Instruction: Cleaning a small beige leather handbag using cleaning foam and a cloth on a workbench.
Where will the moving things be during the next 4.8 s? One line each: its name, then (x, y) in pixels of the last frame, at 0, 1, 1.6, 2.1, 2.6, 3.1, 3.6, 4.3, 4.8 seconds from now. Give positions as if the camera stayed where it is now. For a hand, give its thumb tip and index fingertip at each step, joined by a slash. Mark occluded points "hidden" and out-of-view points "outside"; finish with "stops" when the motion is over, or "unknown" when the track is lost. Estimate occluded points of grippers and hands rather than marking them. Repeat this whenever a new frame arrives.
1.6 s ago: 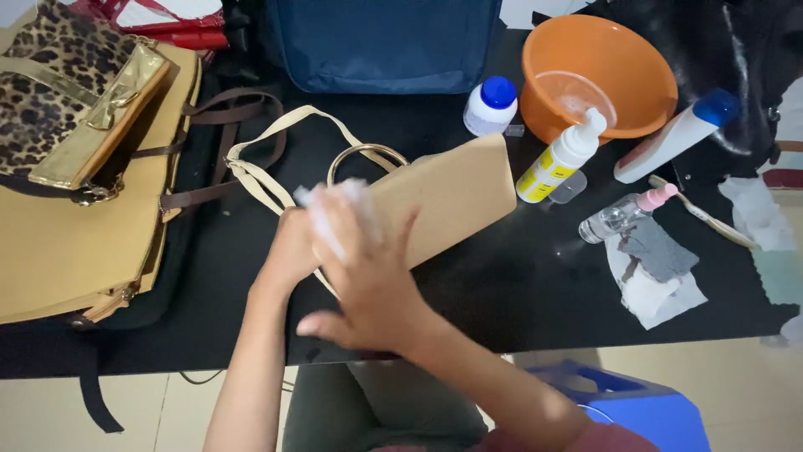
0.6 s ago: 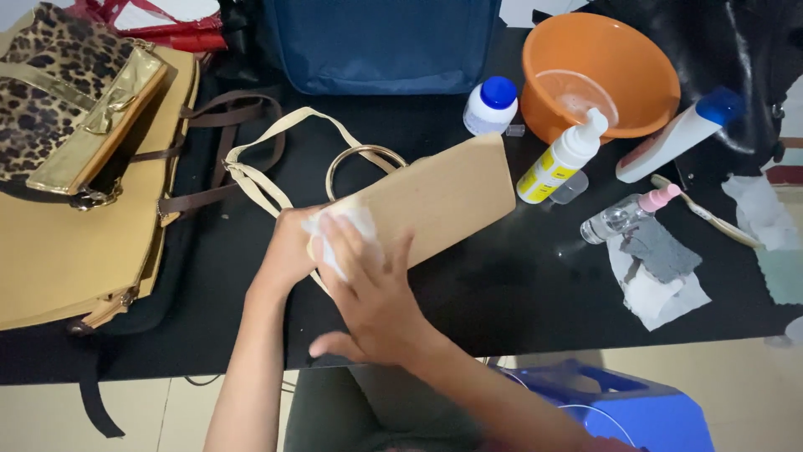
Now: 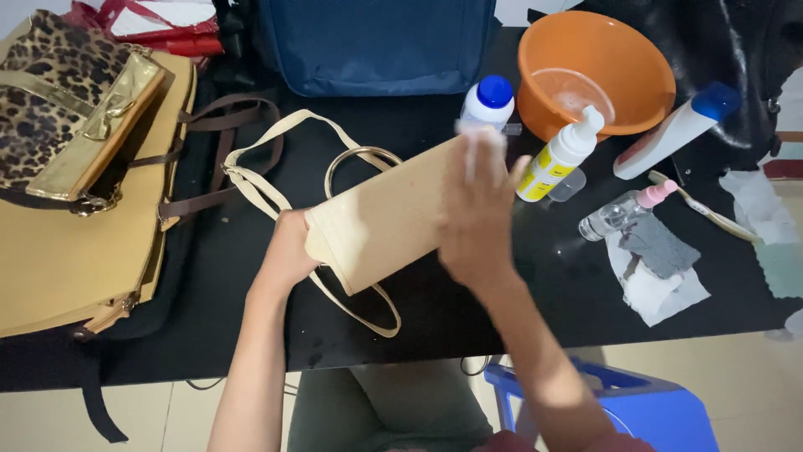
white wipe: (481, 144) (430, 167) (551, 235) (625, 276) (606, 106) (572, 114) stops
grey and lilac cloth: (660, 246) (660, 246) (660, 246) (660, 246) (660, 246) (660, 246) (660, 246) (767, 234) outside
left hand: (337, 237)/(336, 233) (347, 236)/(346, 219) (356, 241)/(355, 215) (331, 243)/(332, 225) (332, 239)/(324, 245) (346, 236)/(357, 204) (340, 240)/(359, 210) (333, 239)/(327, 245) (339, 239)/(347, 230)
right hand: (434, 217)/(451, 144) (395, 245)/(401, 167) (497, 289)/(499, 245) (634, 267)/(644, 261) (621, 90)/(615, 82) (584, 100)/(580, 102) (700, 204)/(703, 176) (802, 236)/(792, 227) outside

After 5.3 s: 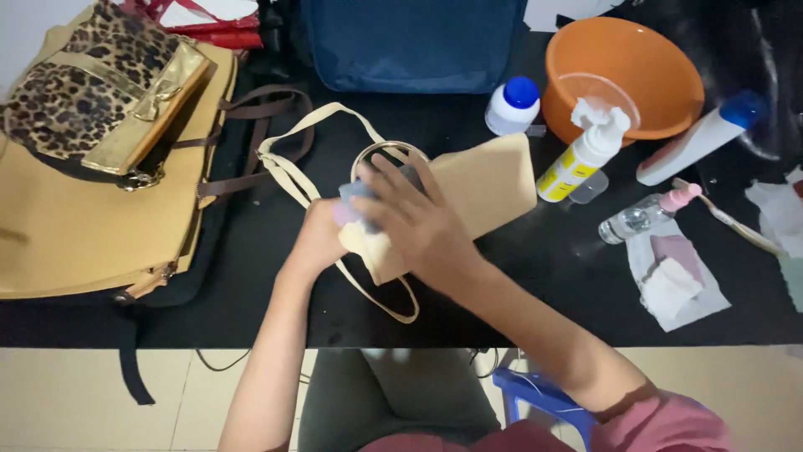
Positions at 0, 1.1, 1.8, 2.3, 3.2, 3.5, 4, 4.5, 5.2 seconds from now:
small beige leather handbag: (445, 201) (442, 203) (451, 177) (445, 172) (437, 169) (439, 184) (453, 189) stops
grey and lilac cloth: (376, 197) (383, 204) (381, 180) (379, 205) (458, 304) (446, 110) (403, 162) (409, 168) (414, 178)
left hand: (362, 226)/(357, 223) (370, 218)/(346, 173) (399, 222)/(356, 158) (388, 239)/(366, 181) (396, 226)/(355, 188) (388, 235)/(361, 182) (386, 251)/(366, 185) (385, 239)/(365, 178) (384, 242)/(367, 180)
right hand: (373, 212)/(346, 197) (343, 248)/(345, 194) (355, 202)/(348, 147) (367, 232)/(353, 195) (464, 278)/(432, 260) (463, 117)/(437, 81) (401, 197)/(381, 161) (407, 204)/(387, 166) (419, 212)/(397, 182)

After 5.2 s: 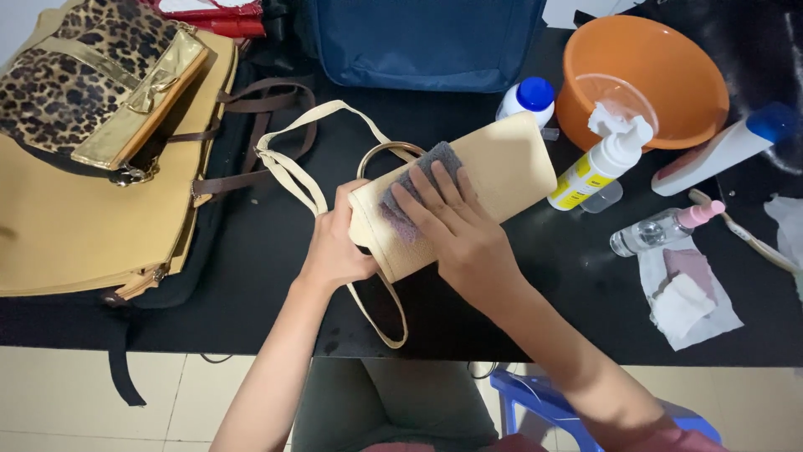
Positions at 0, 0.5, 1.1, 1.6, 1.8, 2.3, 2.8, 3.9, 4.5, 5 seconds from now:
grey and lilac cloth: (420, 190) (436, 224) (465, 308) (488, 111) (447, 153) (453, 159) (457, 176) (490, 240) (651, 104) (498, 138)
left hand: (385, 251)/(370, 186) (391, 248)/(371, 187) (399, 240)/(365, 188) (399, 245)/(368, 188) (392, 244)/(365, 188) (386, 250)/(370, 192) (386, 245)/(367, 197) (401, 246)/(369, 200) (396, 247)/(358, 203) (398, 249)/(359, 203)
right hand: (423, 223)/(401, 193) (442, 253)/(417, 227) (481, 320)/(443, 288) (523, 131)/(485, 102) (432, 184)/(418, 138) (441, 196)/(428, 157) (447, 215)/(438, 169) (478, 274)/(471, 235) (660, 92)/(708, 44) (485, 169)/(466, 122)

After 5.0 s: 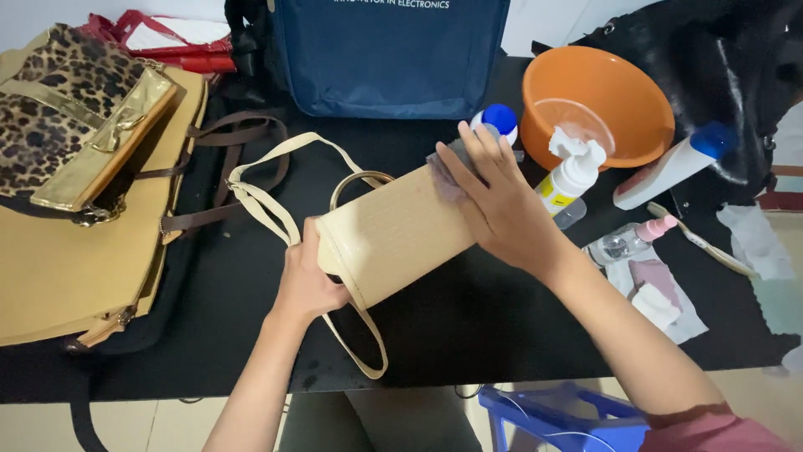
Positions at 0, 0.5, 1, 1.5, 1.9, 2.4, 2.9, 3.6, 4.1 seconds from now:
grey and lilac cloth: (462, 167) (477, 185) (490, 213) (498, 262) (559, 164) (475, 183) (465, 169) (356, 254) (463, 192)
right hand: (451, 196)/(431, 152) (473, 220)/(455, 179) (488, 244)/(468, 208) (521, 279)/(487, 244) (559, 172)/(558, 156) (465, 262)/(442, 216) (442, 230)/(434, 167) (321, 351)/(314, 266) (468, 254)/(442, 206)

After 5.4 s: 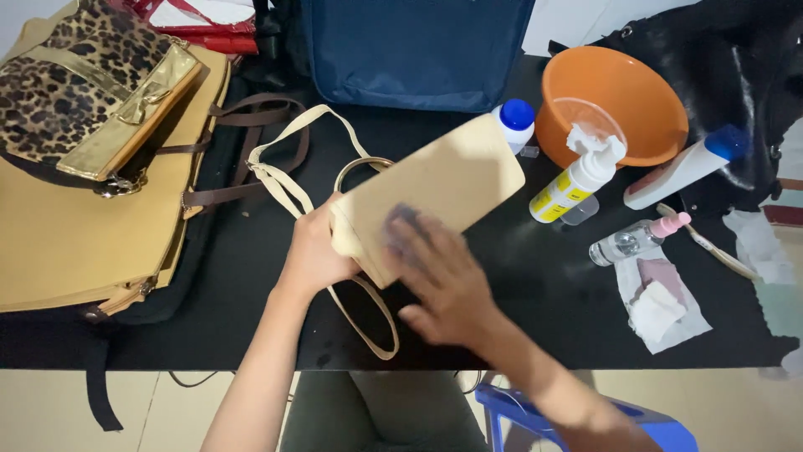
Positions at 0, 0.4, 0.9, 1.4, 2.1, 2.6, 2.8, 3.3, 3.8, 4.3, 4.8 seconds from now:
small beige leather handbag: (430, 197) (419, 196) (416, 195) (421, 187) (418, 202) (422, 187) (427, 198) (420, 208) (433, 205) (423, 213) (432, 211)
grey and lilac cloth: (408, 235) (492, 130) (416, 159) (371, 227) (466, 131) (384, 185) (374, 221) (489, 145) (380, 205) (476, 153) (351, 228)
left hand: (374, 242)/(357, 218) (367, 246)/(350, 226) (363, 244)/(346, 230) (352, 241)/(340, 234) (369, 251)/(354, 222) (368, 242)/(351, 221) (374, 241)/(354, 221) (368, 250)/(356, 230) (361, 258)/(349, 244) (374, 257)/(356, 242) (374, 260)/(355, 243)
right hand: (396, 316)/(381, 252) (482, 169)/(465, 121) (373, 213)/(380, 149) (362, 307)/(345, 241) (439, 181)/(439, 125) (329, 264)/(340, 184) (353, 301)/(336, 240) (463, 189)/(462, 136) (329, 276)/(341, 202) (451, 204)/(446, 151) (303, 315)/(302, 236)

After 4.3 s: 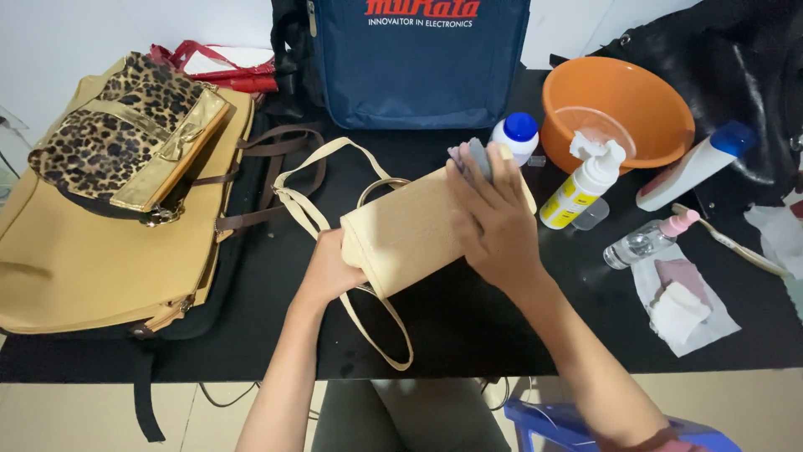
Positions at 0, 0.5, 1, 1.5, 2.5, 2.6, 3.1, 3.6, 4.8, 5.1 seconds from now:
small beige leather handbag: (433, 223) (442, 221) (431, 229) (448, 230) (447, 227) (446, 231) (439, 232) (444, 232) (414, 237) (414, 242)
grey and lilac cloth: (476, 163) (363, 237) (498, 173) (396, 249) (394, 232) (400, 251) (468, 173) (385, 256) (727, 261) (740, 258)
left hand: (389, 268)/(372, 254) (389, 270)/(371, 255) (391, 272)/(375, 256) (385, 275)/(374, 262) (377, 272)/(366, 263) (376, 271)/(366, 262) (380, 272)/(368, 261) (376, 268)/(370, 250) (383, 290)/(375, 274) (378, 283)/(367, 273)
right hand: (455, 212)/(447, 163) (323, 318)/(319, 246) (476, 219)/(475, 168) (379, 321)/(368, 265) (365, 305)/(359, 244) (387, 322)/(374, 271) (446, 215)/(444, 163) (380, 300)/(354, 274) (724, 257)/(767, 231) (782, 164)/(794, 153)

